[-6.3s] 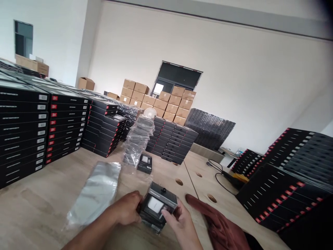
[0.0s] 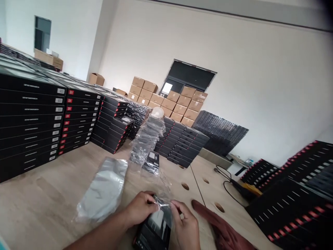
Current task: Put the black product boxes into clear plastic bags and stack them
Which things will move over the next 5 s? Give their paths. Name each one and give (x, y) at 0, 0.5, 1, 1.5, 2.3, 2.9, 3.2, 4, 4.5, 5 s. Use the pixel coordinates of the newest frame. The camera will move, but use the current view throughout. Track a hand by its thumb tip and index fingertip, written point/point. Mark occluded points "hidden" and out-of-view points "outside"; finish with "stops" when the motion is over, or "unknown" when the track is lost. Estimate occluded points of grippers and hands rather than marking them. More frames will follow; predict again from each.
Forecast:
black product box: (155, 228) (151, 227) (152, 229) (154, 232) (151, 232) (150, 225) (150, 225) (152, 218) (162, 207) (162, 207)
clear plastic bag: (160, 192) (163, 194) (161, 194) (169, 194) (167, 195) (168, 196) (165, 192) (163, 187) (171, 185) (168, 192)
left hand: (162, 207)/(161, 209) (159, 208)/(156, 208) (157, 207)/(158, 201) (157, 220)/(164, 212) (154, 220)/(153, 194) (154, 207)/(156, 197) (153, 206)/(155, 197) (153, 195)/(154, 189) (159, 195)/(159, 185) (155, 209)/(156, 195)
right hand: (172, 203)/(170, 201) (166, 208)/(166, 215) (174, 205)/(172, 207) (170, 205)/(171, 211) (173, 204)/(172, 206) (170, 208)/(166, 206) (174, 207)/(176, 216) (174, 204)/(173, 208) (176, 208)/(179, 197) (166, 217)/(165, 203)

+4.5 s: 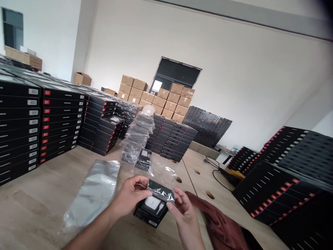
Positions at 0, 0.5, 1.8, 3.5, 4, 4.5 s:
black product box: (155, 203) (155, 203) (162, 192) hidden (146, 155) (146, 155)
clear plastic bag: (162, 181) (159, 188) (156, 207) hidden (145, 162) (145, 162)
black product box: hidden hidden hidden (134, 171) (144, 185) (152, 198)
clear plastic bag: hidden hidden hidden hidden (93, 188) (132, 165)
left hand: (151, 192)/(150, 182) (148, 206)/(149, 192) (156, 214)/(157, 205) unknown
right hand: (168, 202)/(171, 191) (158, 213)/(158, 199) (169, 196)/(163, 196) (130, 188)/(129, 174) (99, 189)/(99, 190) (137, 165)/(140, 171)

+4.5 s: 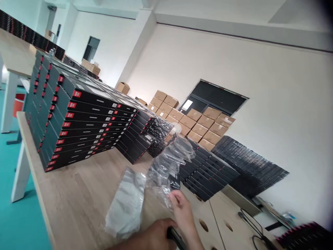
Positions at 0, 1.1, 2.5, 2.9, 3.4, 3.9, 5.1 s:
black product box: (177, 238) outside outside outside outside outside outside
clear plastic bag: (162, 189) (186, 241) (191, 236) (187, 234) (184, 233) (183, 229) (186, 233)
left hand: (178, 248)/(180, 233) outside outside/(172, 225) outside/(173, 241) (171, 242)/(173, 232) (169, 234)/(172, 226) (173, 239)/(176, 230)
right hand: (169, 193)/(169, 199) outside outside (194, 249)/(187, 245) outside/(188, 246) outside outside

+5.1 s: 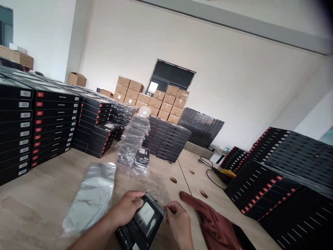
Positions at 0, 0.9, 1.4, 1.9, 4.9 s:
black product box: (142, 223) (141, 218) (148, 206) (150, 208) hidden
clear plastic bag: (155, 190) (153, 185) (156, 182) (153, 188) hidden
left hand: (143, 200)/(147, 193) (141, 195)/(146, 193) (147, 190)/(146, 182) (144, 207)/(144, 191) unknown
right hand: (166, 205)/(167, 210) (162, 200)/(164, 207) (164, 203)/(167, 191) (155, 212)/(155, 200) (123, 183)/(116, 169)

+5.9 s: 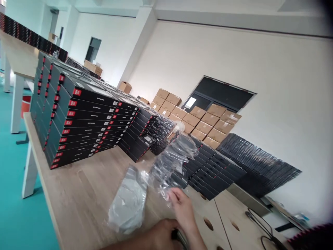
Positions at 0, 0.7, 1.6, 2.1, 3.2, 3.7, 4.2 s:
black product box: (181, 238) outside outside outside outside outside outside
clear plastic bag: (161, 185) (187, 237) (183, 235) (188, 233) (192, 234) (191, 234) (188, 226)
left hand: (185, 249)/(187, 235) (190, 241)/outside (183, 241)/(177, 243) (179, 248)/(179, 246) outside/(174, 234) (175, 243)/(177, 229) (173, 230)/(173, 220)
right hand: (169, 190)/(166, 196) (197, 245)/(192, 238) outside outside/(193, 248) outside outside outside

